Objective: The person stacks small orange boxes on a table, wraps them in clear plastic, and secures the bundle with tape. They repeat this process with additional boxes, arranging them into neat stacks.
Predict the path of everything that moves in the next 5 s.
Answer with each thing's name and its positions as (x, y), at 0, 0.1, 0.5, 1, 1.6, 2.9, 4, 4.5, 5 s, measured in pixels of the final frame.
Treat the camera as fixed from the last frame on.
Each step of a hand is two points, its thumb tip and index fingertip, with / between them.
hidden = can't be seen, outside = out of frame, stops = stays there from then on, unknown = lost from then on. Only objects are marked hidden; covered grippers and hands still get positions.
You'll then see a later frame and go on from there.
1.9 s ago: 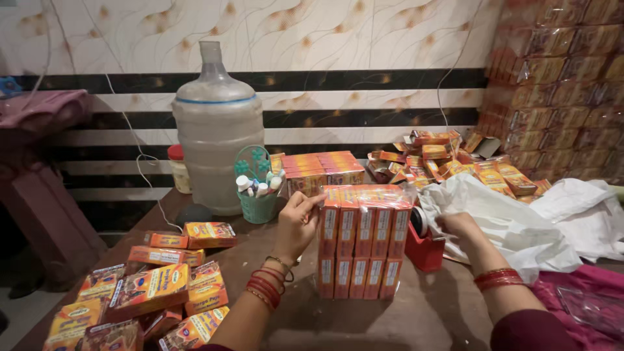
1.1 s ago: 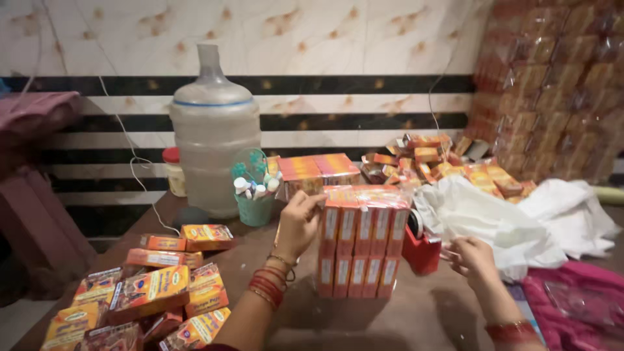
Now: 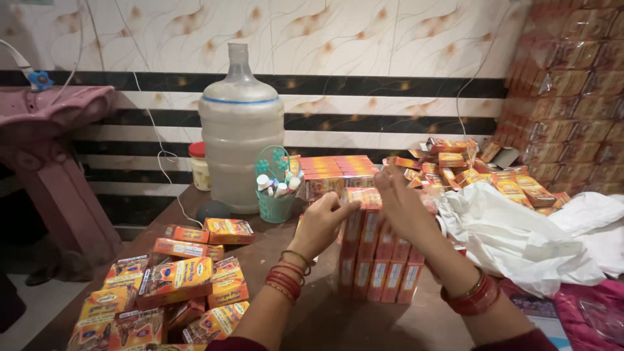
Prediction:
left hand: (341, 213)/(359, 204) (341, 212)/(359, 202) (341, 205)/(341, 194) (347, 178)/(344, 179) (370, 191)/(368, 181) (373, 227)/(374, 193) (371, 227)/(373, 200) stops
right hand: (384, 177)/(386, 187) (385, 185)/(382, 170) (378, 192)/(369, 180) (362, 228)/(368, 202) (365, 233)/(375, 196) (370, 233)/(395, 169) (465, 233)/(466, 240) (462, 262)/(460, 264) (463, 263)/(464, 268)

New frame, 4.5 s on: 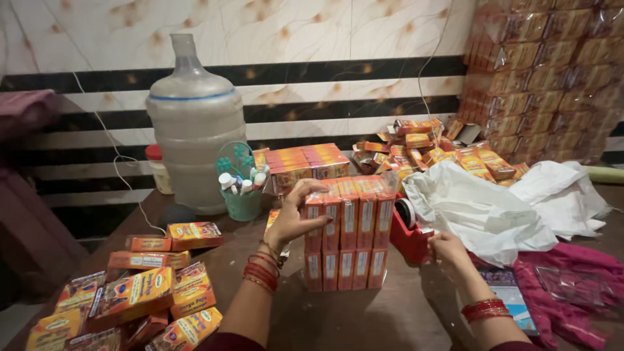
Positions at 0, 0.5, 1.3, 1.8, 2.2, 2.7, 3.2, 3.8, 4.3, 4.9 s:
left hand: (327, 219)/(327, 193) (326, 219)/(327, 192) (328, 219)/(327, 191) (332, 220)/(325, 193) (333, 220)/(324, 193) (335, 224)/(324, 197) (336, 226)/(326, 197) (333, 224)/(327, 190) (333, 201)/(331, 175) (337, 203)/(331, 182)
right hand: (429, 239)/(427, 242) (430, 241)/(431, 245) (414, 171)/(392, 178) (343, 164)/(335, 172) (346, 151)/(333, 175) (338, 161)/(332, 183) (326, 179)/(339, 175) (344, 176)/(330, 174) (425, 174)/(422, 173) (434, 212)/(434, 218)

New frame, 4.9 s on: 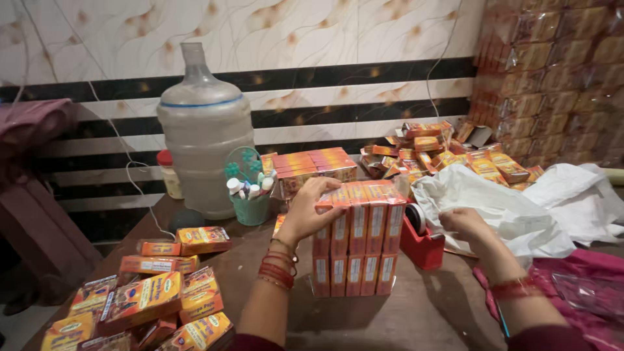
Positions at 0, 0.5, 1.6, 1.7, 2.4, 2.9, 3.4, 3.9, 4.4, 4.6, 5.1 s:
plastic-wrapped bundle of orange boxes: (358, 239) (355, 239) (346, 242) (346, 241) (344, 239) (350, 246) (358, 244) stops
left hand: (344, 208)/(338, 187) (340, 209)/(336, 187) (330, 212)/(317, 182) (331, 214)/(320, 182) (331, 212)/(319, 186) (377, 171)/(395, 153) (392, 174)/(407, 163) (380, 169)/(384, 173) (369, 198)/(370, 195) (364, 206)/(371, 187) (358, 224)/(365, 197)
right hand: (441, 217)/(442, 223) (438, 244)/(437, 252) (330, 189)/(335, 190) (332, 188)/(335, 192) (383, 161)/(398, 162) (388, 217)/(373, 188) (395, 223)/(383, 190) (394, 221)/(384, 192) (396, 222)/(382, 199) (438, 204)/(435, 192) (429, 227)/(432, 230)

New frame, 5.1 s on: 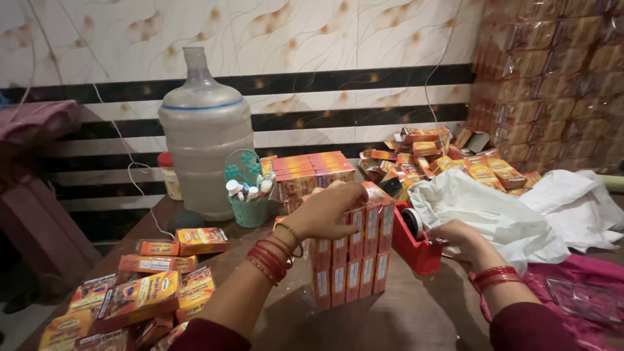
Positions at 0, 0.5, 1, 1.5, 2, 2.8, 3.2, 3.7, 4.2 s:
left hand: (354, 228)/(362, 201) (357, 232)/(362, 201) (359, 229)/(356, 196) (356, 233)/(357, 200) (354, 238)/(360, 193) (355, 241)/(356, 206) (358, 241)/(360, 204) (358, 238)/(365, 187) (357, 237)/(362, 194)
right hand: (428, 232)/(431, 236) (439, 259)/(437, 267) (402, 190)/(408, 203) (365, 190)/(366, 192) (363, 189)/(381, 191) (425, 227)/(425, 230) (438, 254)/(436, 258) (447, 230)/(430, 227) (395, 172)/(364, 193)

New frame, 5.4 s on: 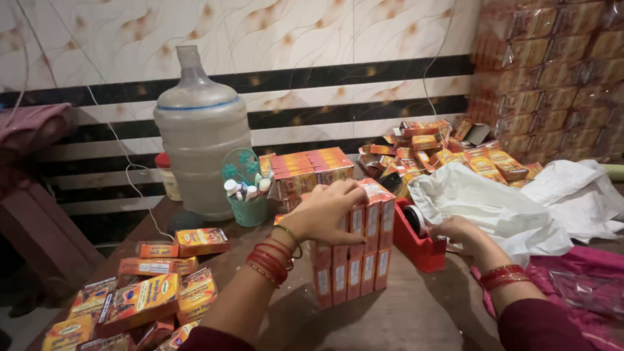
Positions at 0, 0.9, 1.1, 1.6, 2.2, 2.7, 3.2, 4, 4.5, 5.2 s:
plastic-wrapped bundle of orange boxes: (351, 246) (350, 243) (350, 243) (348, 244) (347, 242) (350, 232) (326, 138) (294, 145) stops
left hand: (360, 243)/(364, 200) (358, 239)/(362, 202) (361, 233)/(367, 204) (356, 234)/(367, 205) (336, 242)/(294, 200) (328, 232)/(308, 197) (287, 171)/(263, 158) (293, 236)/(283, 223) (247, 242)/(237, 228) (381, 232)/(373, 212)
right hand: (430, 233)/(430, 238) (439, 212)/(448, 232) (385, 170)/(398, 182) (365, 194)/(387, 185) (387, 188)/(371, 183) (368, 230)/(356, 219) (331, 137)/(319, 139) (317, 195)/(326, 188) (288, 233)/(293, 224) (399, 195)/(403, 192)

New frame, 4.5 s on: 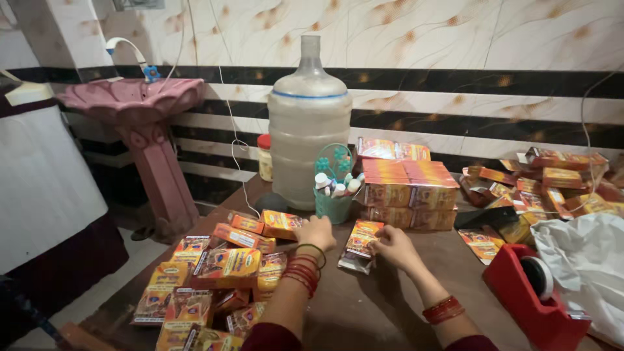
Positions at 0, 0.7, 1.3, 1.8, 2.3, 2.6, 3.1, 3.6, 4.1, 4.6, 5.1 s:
clear plastic bag: hidden hidden hidden hidden hidden hidden hidden hidden (588, 245) (506, 281) (512, 243)
left hand: (331, 240)/(324, 223) (495, 280)/(488, 253) (523, 296)/(518, 274) (516, 298)/(508, 275) (513, 297)/(505, 273) (513, 299)/(504, 275) (509, 303)/(502, 278) (511, 304)/(503, 279) (519, 261)/(491, 209) (469, 236)/(471, 230) (464, 237)/(430, 234)
right hand: (374, 243)/(381, 235) (529, 241)/(535, 239) (610, 305)/(616, 298) (606, 289)/(604, 292) (617, 288)/(619, 289) (614, 299)/(614, 299) (593, 290)/(598, 287) (621, 284)/(619, 285) outside (506, 247)/(502, 221) (570, 225)/(566, 217)

